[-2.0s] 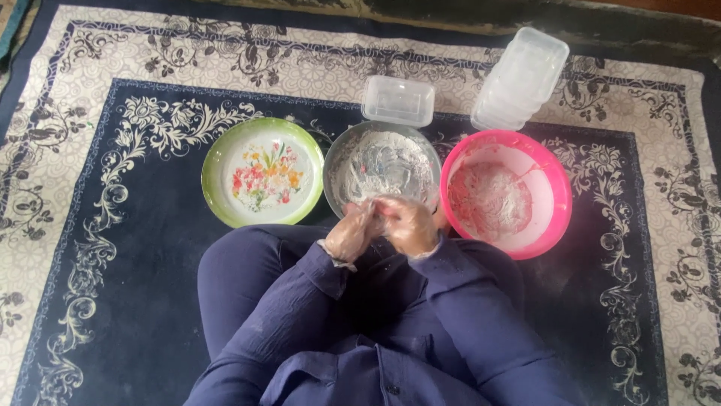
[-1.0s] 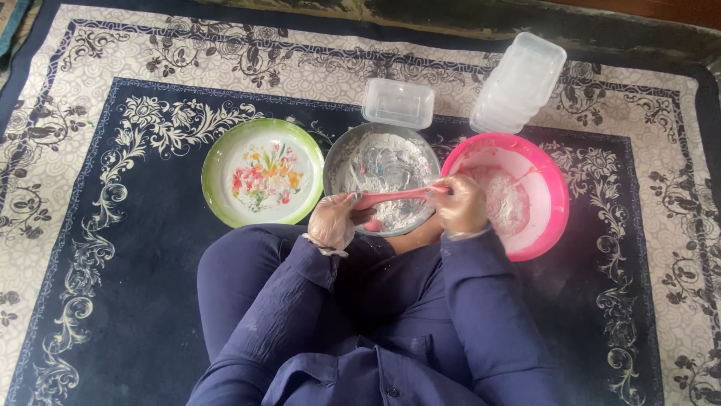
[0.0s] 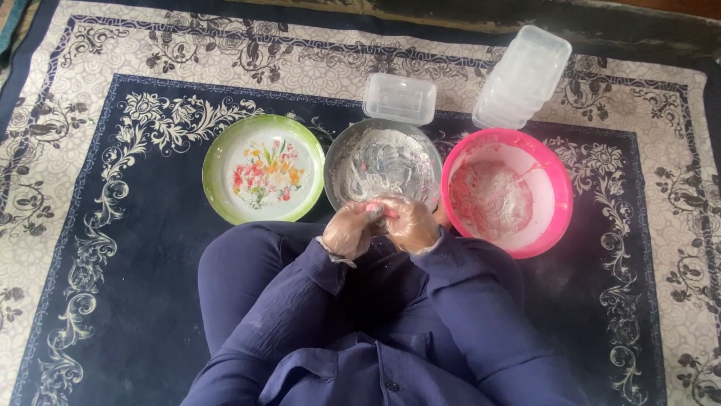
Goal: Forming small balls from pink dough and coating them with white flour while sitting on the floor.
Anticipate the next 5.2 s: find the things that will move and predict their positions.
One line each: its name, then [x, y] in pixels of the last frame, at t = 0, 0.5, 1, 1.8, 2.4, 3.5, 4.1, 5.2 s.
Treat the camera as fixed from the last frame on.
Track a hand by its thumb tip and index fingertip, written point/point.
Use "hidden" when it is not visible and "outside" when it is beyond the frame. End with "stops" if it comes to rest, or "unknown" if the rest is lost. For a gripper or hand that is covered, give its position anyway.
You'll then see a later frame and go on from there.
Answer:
pink dough piece: [383, 210] [392, 199] [383, 201] [382, 209] [393, 195] [382, 211] [391, 193] [378, 207]
left hand: [382, 204]/[392, 206] [364, 194]/[369, 196] [385, 203]/[387, 192] [386, 206]/[391, 205] [359, 190]/[364, 195] [383, 208]/[383, 205] [357, 192]/[360, 189] [383, 202]/[384, 202]
right hand: [373, 212]/[368, 201] [419, 208]/[415, 189] [391, 210]/[384, 186] [381, 214]/[374, 199] [420, 197]/[422, 184] [375, 213]/[367, 203] [432, 201]/[427, 186] [377, 215]/[366, 204]

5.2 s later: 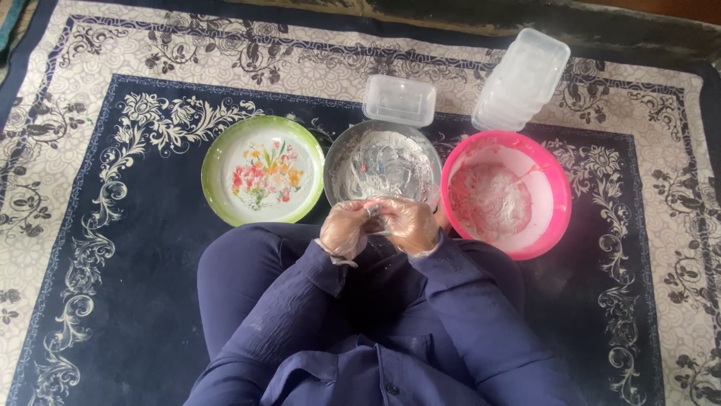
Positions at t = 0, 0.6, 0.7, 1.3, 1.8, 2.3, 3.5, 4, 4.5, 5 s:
pink dough piece: [377, 206] [390, 196] [390, 194] [385, 195] [378, 200] [387, 205] [384, 209] [386, 209] [387, 193] [375, 204]
left hand: [382, 202]/[383, 202] [356, 192]/[361, 192] [357, 192]/[361, 191] [376, 202]/[376, 193] [373, 196]/[376, 192] [377, 202]/[379, 201] [383, 207]/[386, 199] [376, 204]/[377, 203] [370, 199]/[373, 192] [379, 208]/[375, 200]
right hand: [377, 215]/[366, 204] [426, 202]/[424, 189] [418, 196]/[420, 187] [380, 200]/[388, 180] [380, 212]/[381, 177] [403, 209]/[389, 196] [379, 219]/[373, 197] [408, 211]/[409, 199] [396, 200]/[398, 189] [387, 213]/[381, 192]

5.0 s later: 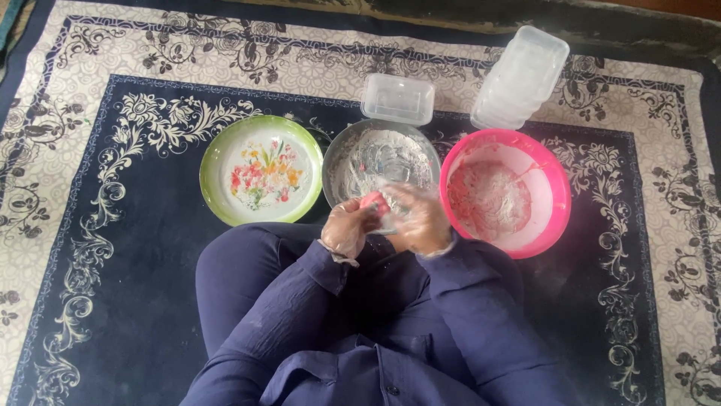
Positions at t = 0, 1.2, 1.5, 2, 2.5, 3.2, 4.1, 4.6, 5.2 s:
pink dough piece: [375, 202] [381, 204] [378, 208] [381, 209] [383, 212] [486, 170] [486, 186] [486, 180] [485, 173]
left hand: [378, 206]/[375, 198] [377, 204]/[375, 202] [383, 204]/[376, 205] [380, 206]/[376, 208] [377, 201]/[372, 203] [354, 196]/[350, 194] [367, 197]/[368, 194] [367, 195]/[363, 197] [362, 190]/[363, 193]
right hand: [386, 211]/[380, 190] [388, 208]/[384, 202] [383, 215]/[374, 200] [394, 211]/[384, 206] [378, 215]/[374, 199] [474, 173]/[475, 162] [487, 177]/[497, 184] [498, 179]/[498, 184] [487, 187]/[498, 182]

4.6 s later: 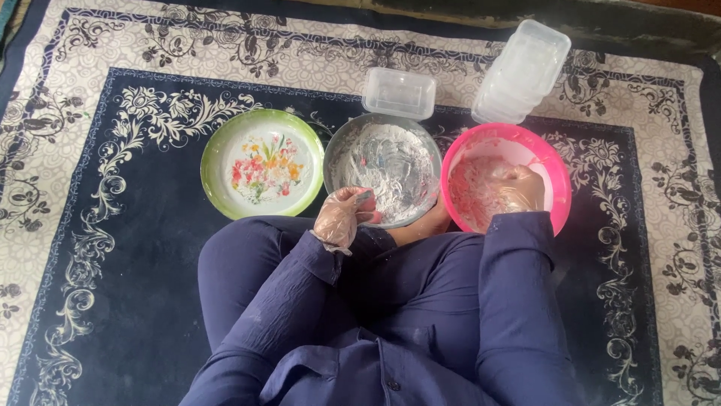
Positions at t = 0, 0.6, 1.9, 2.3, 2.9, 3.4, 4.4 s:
pink dough piece: [488, 177] [487, 170] [358, 206] [358, 207] [358, 208] hidden hidden
left hand: [370, 192]/[365, 194] [364, 187]/[365, 190] [353, 188]/[357, 180] [307, 175]/[355, 163] [291, 174]/[358, 154] [299, 179]/[366, 160] [332, 183]/[386, 178]
right hand: [500, 175]/[500, 181] [488, 184]/[500, 178] [383, 196]/[381, 169] [335, 216]/[343, 172] [342, 234]/[348, 180] [332, 255]/[339, 192] [317, 278]/[320, 207]

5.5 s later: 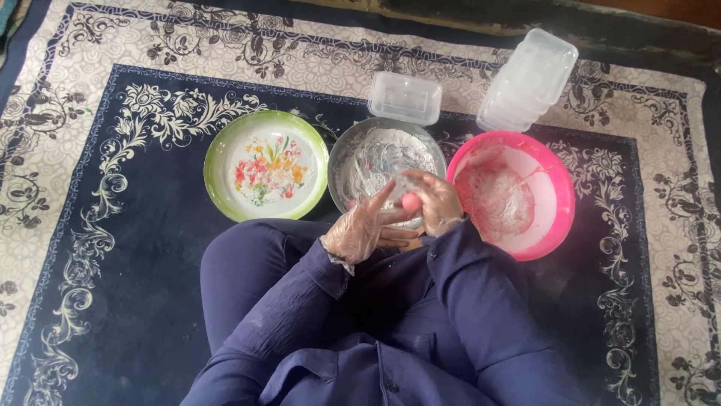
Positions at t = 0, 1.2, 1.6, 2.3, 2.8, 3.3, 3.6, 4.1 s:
pink dough piece: [411, 202] hidden [384, 207] [383, 213] [382, 218] [375, 213] hidden hidden
left hand: [358, 193]/[393, 180] [353, 184]/[384, 183] [346, 176]/[402, 188] [355, 207]/[362, 174] [338, 184]/[393, 178] [298, 179]/[366, 159] [333, 238]/[357, 189] [342, 243]/[356, 186]
right hand: [404, 186]/[400, 168] [352, 200]/[361, 168] [353, 218]/[370, 167] [355, 207]/[386, 170] [353, 236]/[375, 167] [355, 252]/[367, 185] [334, 260]/[343, 196] [344, 251]/[355, 184]

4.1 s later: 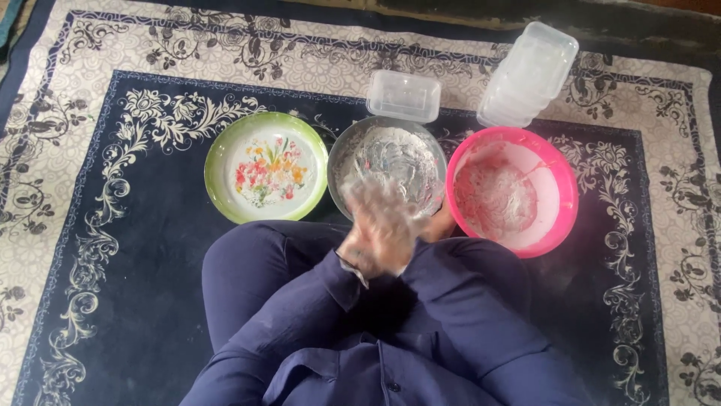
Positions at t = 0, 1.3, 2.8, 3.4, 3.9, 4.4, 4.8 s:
left hand: [341, 246]/[354, 188] [333, 267]/[350, 189] [337, 198]/[396, 190] [342, 193]/[414, 207] [301, 188]/[363, 171] [350, 197]/[404, 195] [323, 189]/[385, 185]
right hand: [343, 254]/[353, 187] [343, 263]/[352, 190] [338, 288]/[335, 212] [397, 189]/[405, 155] [327, 273]/[341, 202] [362, 218]/[386, 160] [337, 270]/[353, 196]

